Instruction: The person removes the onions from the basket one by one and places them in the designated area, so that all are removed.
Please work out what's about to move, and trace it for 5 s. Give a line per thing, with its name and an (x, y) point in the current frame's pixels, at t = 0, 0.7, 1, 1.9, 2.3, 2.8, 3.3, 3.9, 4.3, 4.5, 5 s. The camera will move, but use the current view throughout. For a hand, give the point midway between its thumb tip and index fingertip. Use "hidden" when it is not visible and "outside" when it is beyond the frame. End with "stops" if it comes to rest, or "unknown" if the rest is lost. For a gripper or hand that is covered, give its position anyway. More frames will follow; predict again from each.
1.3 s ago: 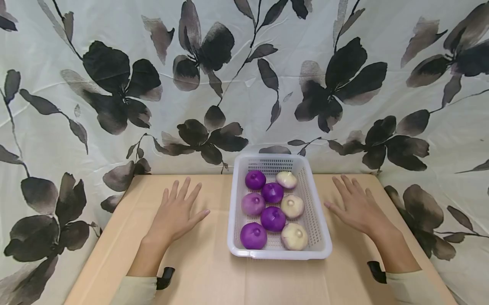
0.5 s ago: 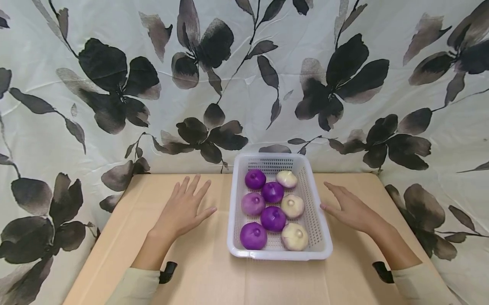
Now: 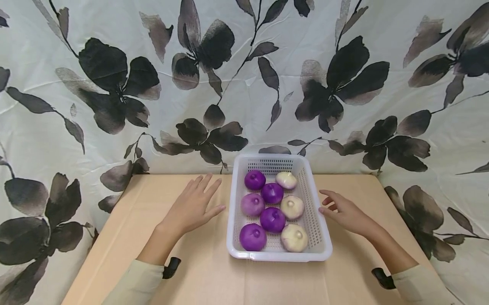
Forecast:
purple onion: (253, 237) (253, 237) (253, 237) (253, 237) (253, 237) (253, 237) (254, 237) (256, 233) (258, 223) (257, 216) (247, 199)
left hand: (220, 194) (241, 193) (252, 201) (261, 232) (261, 238) (257, 242) (257, 241) (259, 237) (260, 227) (259, 219) (250, 200)

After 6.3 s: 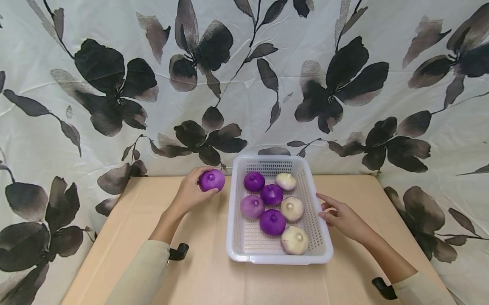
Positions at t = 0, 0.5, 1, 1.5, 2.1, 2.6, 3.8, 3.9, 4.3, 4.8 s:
left hand: (213, 180) (210, 180) (209, 181) (209, 183) (208, 183) (208, 184) (204, 174) (206, 173) (227, 173) (251, 187)

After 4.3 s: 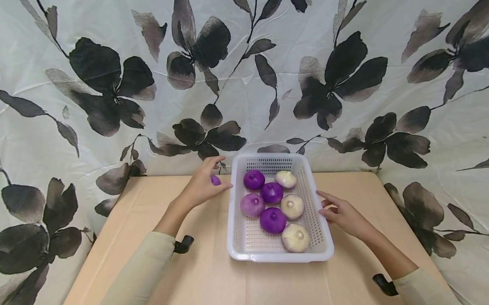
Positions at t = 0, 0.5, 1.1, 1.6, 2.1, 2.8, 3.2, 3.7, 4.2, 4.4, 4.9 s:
pale purple onion: (252, 205) (252, 205) (252, 205) (253, 206) (253, 206) (253, 206) (254, 202) (254, 194) (245, 186) (235, 179) (208, 170)
left hand: (226, 171) (250, 185) (260, 201) (260, 206) (257, 206) (256, 206) (256, 203) (255, 197) (247, 187) (237, 179) (208, 169)

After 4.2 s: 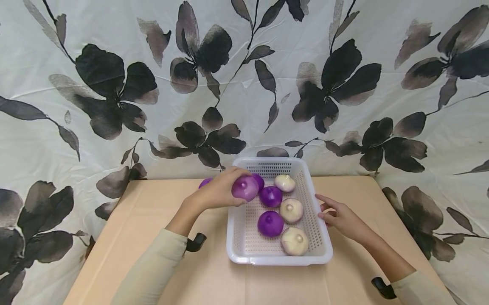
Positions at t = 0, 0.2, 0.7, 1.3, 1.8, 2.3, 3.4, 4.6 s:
pale purple onion: (245, 188) (235, 181) (209, 173) (185, 174) (180, 180) (180, 185) stops
left hand: (247, 189) (237, 181) (209, 171) (184, 172) (177, 179) (177, 183) (177, 184) (175, 172)

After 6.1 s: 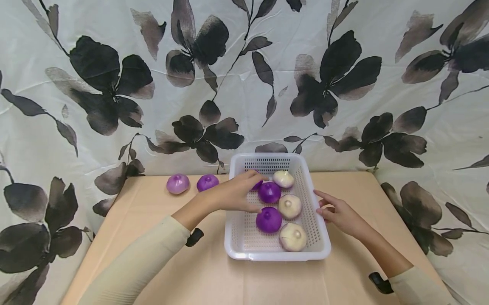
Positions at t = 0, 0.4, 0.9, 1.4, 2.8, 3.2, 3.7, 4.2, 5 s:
deep purple onion: (269, 219) (269, 219) (269, 219) (271, 215) (271, 215) (270, 208) (261, 198) (237, 187) (182, 176)
left hand: (264, 195) (273, 205) (275, 210) (274, 213) (274, 216) (272, 210) (263, 199) (238, 186) (182, 174)

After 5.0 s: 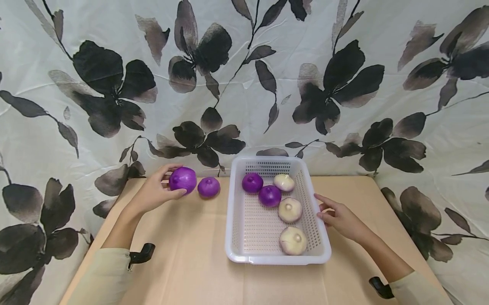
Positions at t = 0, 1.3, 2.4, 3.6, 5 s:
deep purple onion: (183, 180) (146, 184) (148, 188) stops
left hand: (182, 179) (141, 181) (142, 185) (148, 175) (271, 202)

